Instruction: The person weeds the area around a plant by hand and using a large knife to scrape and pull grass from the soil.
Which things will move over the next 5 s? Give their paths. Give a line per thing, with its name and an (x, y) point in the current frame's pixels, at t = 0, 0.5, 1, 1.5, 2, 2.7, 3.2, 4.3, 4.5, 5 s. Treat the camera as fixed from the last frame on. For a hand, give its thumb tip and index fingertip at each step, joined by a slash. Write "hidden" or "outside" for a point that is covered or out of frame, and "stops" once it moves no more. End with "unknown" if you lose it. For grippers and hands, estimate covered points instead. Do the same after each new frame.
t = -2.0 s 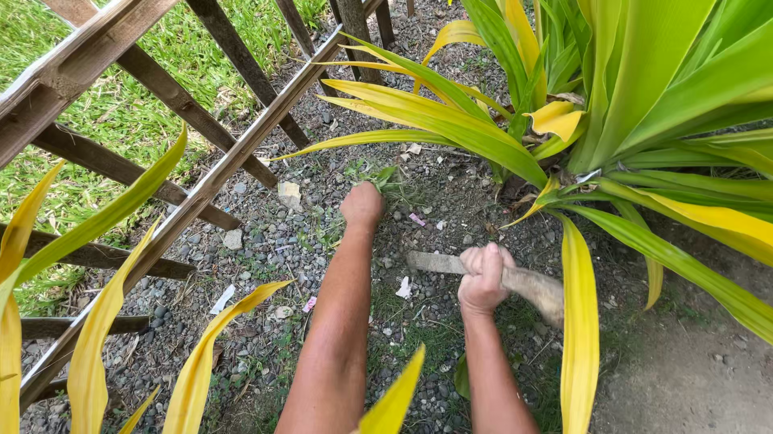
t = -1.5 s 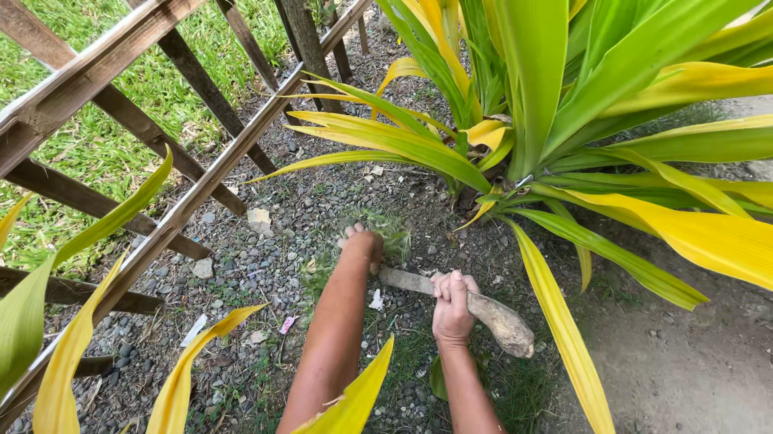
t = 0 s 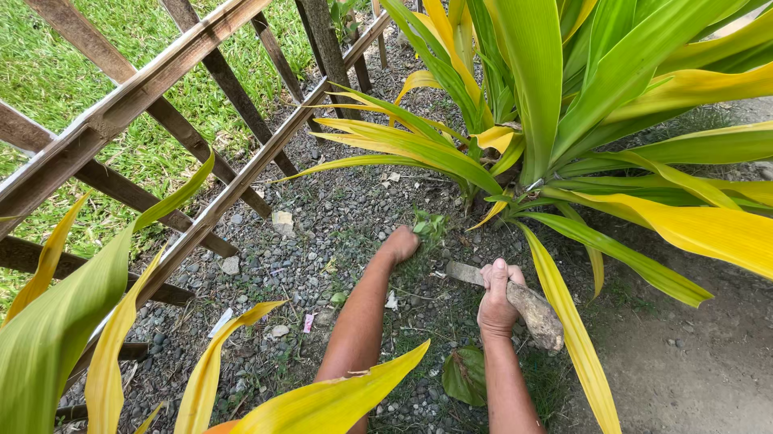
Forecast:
large knife with wooden handle: (510, 289) (510, 289) (515, 287) (520, 290) (518, 293) (519, 296) (544, 292) (592, 286) (544, 269) (453, 187)
clump of leafy green weeds: (423, 235) (427, 201) (391, 168) (409, 243) stops
left hand: (414, 239)/(413, 240) (422, 198)/(426, 203) (376, 169)/(385, 170) (384, 266)/(377, 231) (376, 318)/(371, 313) (374, 197)/(372, 198) (449, 307)/(444, 294) (442, 289)/(443, 275) (431, 268)/(432, 262) (397, 243)/(396, 238)
right hand: (501, 262)/(494, 279) (507, 261)/(501, 278) (512, 260)/(507, 277) (519, 263)/(514, 280) (514, 266)/(508, 283) (517, 272)/(514, 290) (542, 263)/(537, 282) (593, 259)/(585, 279) (534, 241)/(534, 262) (429, 173)/(438, 195)

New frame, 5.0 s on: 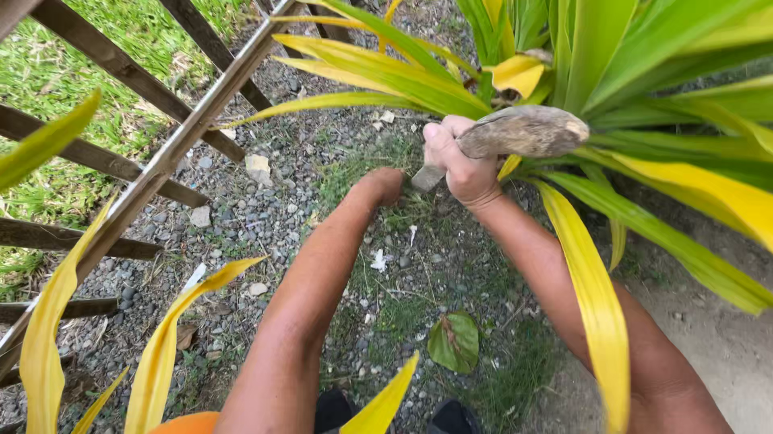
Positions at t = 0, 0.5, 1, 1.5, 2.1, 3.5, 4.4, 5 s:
large knife with wooden handle: (469, 145) (478, 36) (503, 81) (527, 149) (616, 286) (607, 359) (581, 377) (598, 383)
left hand: (398, 194)/(397, 187) (392, 99)/(392, 100) (403, 164)/(404, 166) (430, 213)/(429, 207) (478, 253)/(489, 243) (501, 274)/(518, 265) (510, 269)/(518, 256) (477, 279)/(475, 275)
right hand: (439, 124)/(448, 153) (439, 19)/(447, 52) (470, 61)/(469, 89) (487, 130)/(492, 157) (619, 250)/(607, 266) (630, 341)/(596, 353) (606, 367)/(589, 374) (625, 366)/(618, 369)

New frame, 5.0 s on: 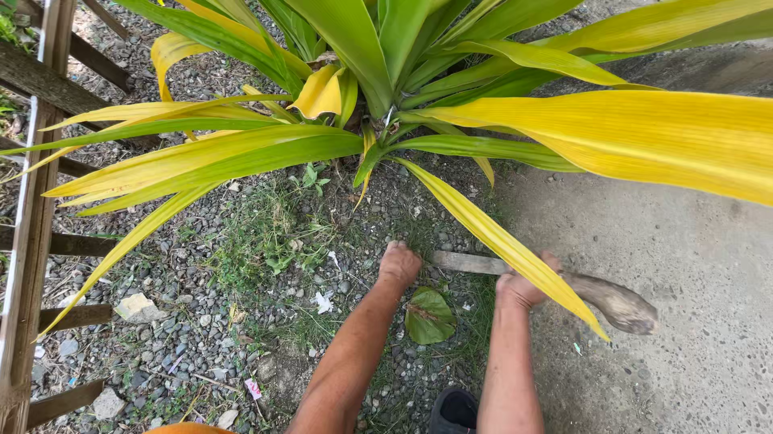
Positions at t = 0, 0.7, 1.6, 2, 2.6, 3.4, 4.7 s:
large knife with wooden handle: (546, 276) (594, 276) (603, 272) (592, 255) (624, 264) (642, 270) (619, 257)
left hand: (413, 266)/(409, 262) (423, 244)/(432, 236) (418, 230)/(415, 225) (420, 250)/(411, 240) (474, 148)/(479, 126) (486, 41)/(482, 34) (483, 189)/(479, 187)
right hand: (552, 248)/(550, 255) (595, 253)/(578, 273) (613, 247)/(590, 269) (599, 230)/(582, 249) (633, 236)/(613, 254) (650, 245)/(634, 258) (628, 229)/(612, 241)

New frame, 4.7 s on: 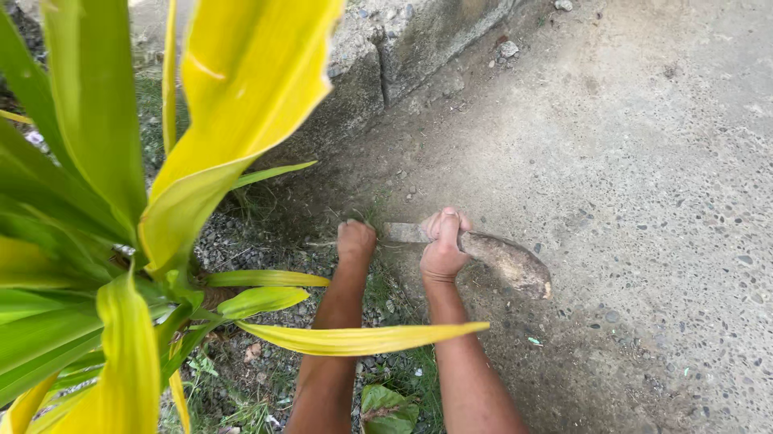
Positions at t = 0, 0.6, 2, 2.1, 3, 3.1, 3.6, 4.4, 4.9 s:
large knife with wooden handle: (463, 241) (487, 271) (426, 276) (393, 287) (431, 284) (431, 285) (466, 307) (483, 303) (464, 284)
tuft of grass with roots: hidden hidden hidden hidden (384, 341) (352, 331) (415, 346) (361, 336) (447, 352)
left hand: (364, 232)/(362, 231) (340, 340)/(339, 326) (350, 339)/(350, 337) (325, 319)/(327, 316) (369, 338)/(370, 335) (352, 332)/(353, 326) (421, 324)/(410, 308) (361, 346)/(361, 343) (451, 352)/(444, 344)
right hand: (449, 210)/(445, 231) (460, 251)/(459, 261) (409, 244)/(405, 262) (371, 267)/(379, 294) (414, 247)/(411, 264) (416, 260)/(426, 293) (443, 282)/(453, 308) (454, 277)/(466, 308) (435, 274)/(438, 291)

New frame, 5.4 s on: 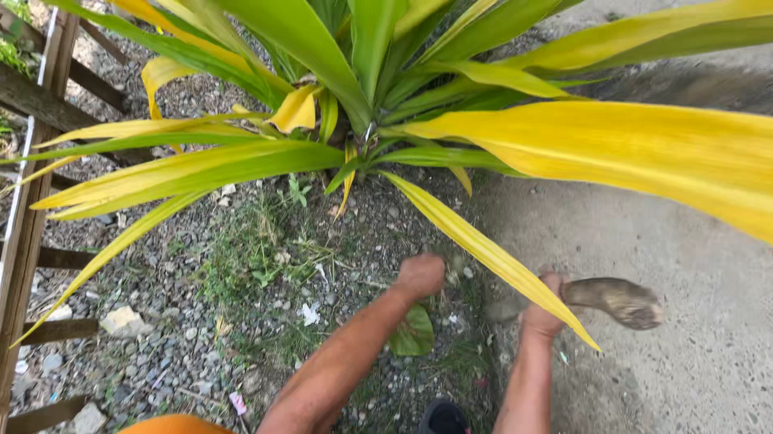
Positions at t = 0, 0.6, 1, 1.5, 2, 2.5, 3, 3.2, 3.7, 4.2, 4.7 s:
large knife with wooden handle: (563, 293) (569, 275) (521, 273) (532, 258) (537, 270) (563, 286) (510, 271) (500, 280) (454, 261) (445, 249) (443, 257)
tuft of grass with roots: (440, 272) (451, 290) (383, 229) (419, 248) (425, 267) (433, 295) (363, 229) (323, 249) (330, 201) (359, 171) (396, 132)
left hand: (436, 276)/(435, 271) (440, 295)/(440, 291) (390, 240)/(376, 241) (409, 263)/(408, 262) (415, 279)/(416, 274) (428, 304)/(428, 304) (356, 232)/(354, 222) (330, 250)/(329, 238) (336, 208)/(318, 184) (344, 222)/(340, 208) (389, 167)/(380, 124)
right hand: (555, 257)/(548, 264) (559, 253)/(557, 272) (510, 251)/(510, 265) (538, 236)/(526, 257) (529, 244)/(521, 255) (556, 261)/(552, 272) (509, 245)/(497, 262) (484, 251)/(479, 268) (438, 235)/(439, 254) (426, 231)/(430, 241) (431, 235)/(430, 252)

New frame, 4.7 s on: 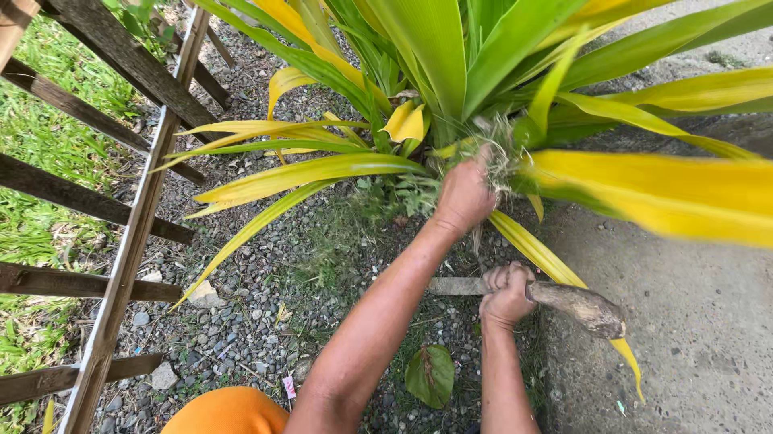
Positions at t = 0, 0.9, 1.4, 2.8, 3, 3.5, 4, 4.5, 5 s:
large knife with wooden handle: (525, 289) (528, 284) (527, 277) (460, 263) (455, 266) (433, 267) (440, 264) (440, 269) (484, 256)
clump of leafy green weeds: (332, 247) (293, 235) (305, 220) (283, 237) (289, 235) stops
tuft of grass with roots: (501, 159) (327, 210) (336, 199) hidden hidden hidden hidden hidden hidden
left hand: (487, 191)/(486, 149) (320, 212)/(316, 203) (342, 197)/(335, 194) (322, 248)/(317, 242) (364, 213)/(361, 201) (370, 226)/(362, 224) (367, 171)/(365, 169) (306, 164)/(309, 163) (396, 211)/(391, 211)
right hand: (516, 265)/(512, 282) (516, 255)/(516, 273) (516, 242)/(512, 267) (447, 237)/(444, 256) (442, 238)/(439, 259) (418, 243)/(418, 263) (424, 239)/(423, 258) (423, 244)/(420, 263) (468, 228)/(464, 248)

